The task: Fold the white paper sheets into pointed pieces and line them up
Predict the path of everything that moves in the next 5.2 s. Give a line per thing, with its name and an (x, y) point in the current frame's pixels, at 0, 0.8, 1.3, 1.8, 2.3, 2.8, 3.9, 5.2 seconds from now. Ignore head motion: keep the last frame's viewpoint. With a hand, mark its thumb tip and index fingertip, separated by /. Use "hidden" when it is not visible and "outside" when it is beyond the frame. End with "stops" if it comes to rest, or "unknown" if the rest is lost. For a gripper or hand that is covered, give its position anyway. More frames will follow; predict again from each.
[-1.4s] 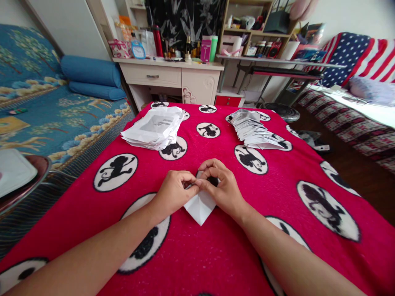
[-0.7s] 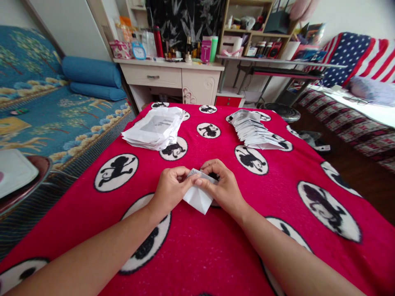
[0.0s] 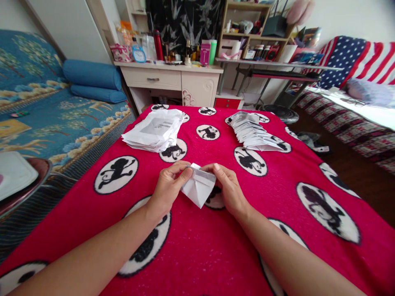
folded white paper: (199, 185) (197, 187) (196, 188) (196, 188) (195, 185) (189, 165) (208, 187) (198, 187)
left hand: (194, 170)/(194, 172) (196, 181)/(195, 179) (189, 188)/(190, 186) (186, 187)/(189, 183) (185, 178)/(186, 177) (186, 169)/(186, 163) (194, 188)/(201, 181) (197, 174)/(193, 178)
right hand: (214, 164)/(200, 174) (197, 181)/(198, 180) (209, 188)/(200, 186) (204, 190)/(200, 184) (202, 183)/(199, 181) (204, 181)/(202, 163) (210, 175)/(206, 178) (202, 179)/(199, 173)

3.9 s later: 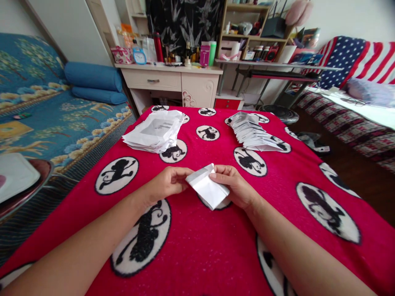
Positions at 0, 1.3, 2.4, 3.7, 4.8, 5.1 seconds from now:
folded white paper: (208, 187) (198, 187) (196, 173) (195, 177) stops
left hand: (194, 189)/(200, 182) (197, 175)/(193, 178) (192, 168)/(191, 168) (183, 176)/(190, 181) (196, 189)/(198, 179) (194, 188)/(196, 184)
right hand: (209, 175)/(206, 178) (202, 180)/(199, 174) (202, 170)/(203, 162) (205, 181)/(196, 184) (207, 189)/(197, 182) (206, 190)/(197, 186)

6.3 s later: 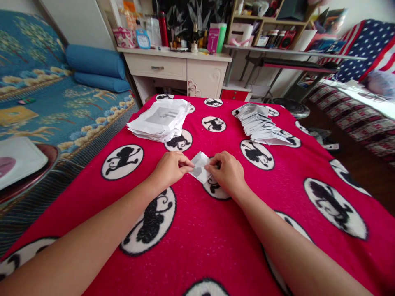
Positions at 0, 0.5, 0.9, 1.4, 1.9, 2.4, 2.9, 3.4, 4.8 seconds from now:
folded white paper: (201, 167) (202, 167) (201, 165) (201, 165) (201, 165) (207, 149) (210, 174) stops
left hand: (193, 168)/(195, 166) (186, 171)/(190, 174) (198, 185)/(205, 178) (203, 184)/(207, 178) (201, 184)/(207, 184) (195, 150)/(192, 142) (201, 164)/(201, 160) (197, 178)/(203, 166) (201, 174)/(208, 161)
right hand: (207, 165)/(211, 166) (217, 166)/(218, 162) (217, 166)/(216, 163) (217, 165)/(215, 162) (218, 162)/(216, 161) (215, 154)/(214, 148) (212, 169)/(212, 169) (222, 173)/(210, 158) (212, 171)/(212, 164)

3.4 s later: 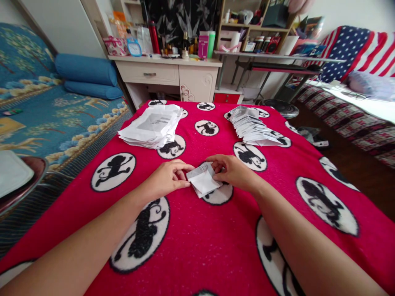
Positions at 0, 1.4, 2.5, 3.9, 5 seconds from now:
folded white paper: (203, 179) (202, 180) (199, 188) (199, 189) (202, 183)
left hand: (190, 184)/(196, 171) (194, 180)/(201, 166) (189, 178)/(193, 178) (191, 180)/(189, 179) (193, 176)/(191, 176)
right hand: (216, 177)/(203, 163) (206, 175)/(205, 168) (209, 184)/(202, 186) (204, 187)/(206, 187) (204, 180)/(212, 180)

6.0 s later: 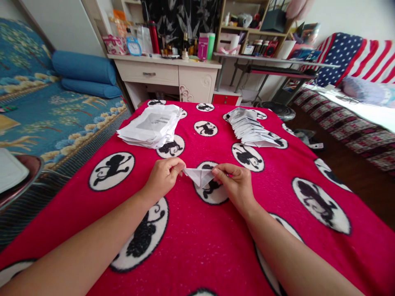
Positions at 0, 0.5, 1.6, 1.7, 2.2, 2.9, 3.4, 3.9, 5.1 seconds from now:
folded white paper: (200, 176) (199, 162) (201, 144) (202, 144) (202, 147) (208, 149) (201, 153) (202, 161) (199, 154)
left hand: (185, 163)/(185, 171) (205, 149)/(194, 158) (202, 145)/(203, 141) (203, 147)/(205, 143) (203, 148)/(205, 157) (207, 154)/(213, 150) (200, 156)/(207, 152) (194, 155)/(203, 146) (203, 161)/(199, 147)
right hand: (213, 169)/(211, 173) (207, 150)/(205, 156) (204, 156)/(202, 154) (201, 159)/(199, 157) (198, 157)/(198, 158) (204, 157)/(202, 159) (203, 159)/(203, 163) (209, 159)/(208, 156) (206, 151)/(208, 157)

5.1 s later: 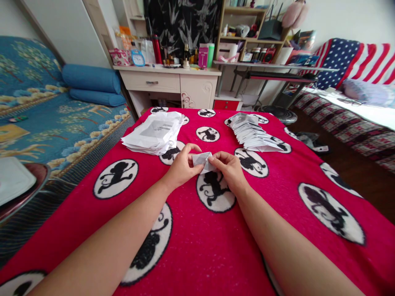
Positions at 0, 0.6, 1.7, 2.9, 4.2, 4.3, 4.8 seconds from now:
left hand: (206, 167)/(201, 153) (201, 156)/(196, 149) (202, 158)/(202, 158) (201, 154)/(203, 154) (193, 163)/(198, 162) (198, 169)/(200, 164) (198, 161)/(192, 162)
right hand: (209, 157)/(211, 163) (203, 161)/(208, 168) (205, 162)/(205, 160) (209, 156)/(204, 155) (220, 158)/(214, 158) (220, 158)/(214, 156) (210, 162)/(211, 155)

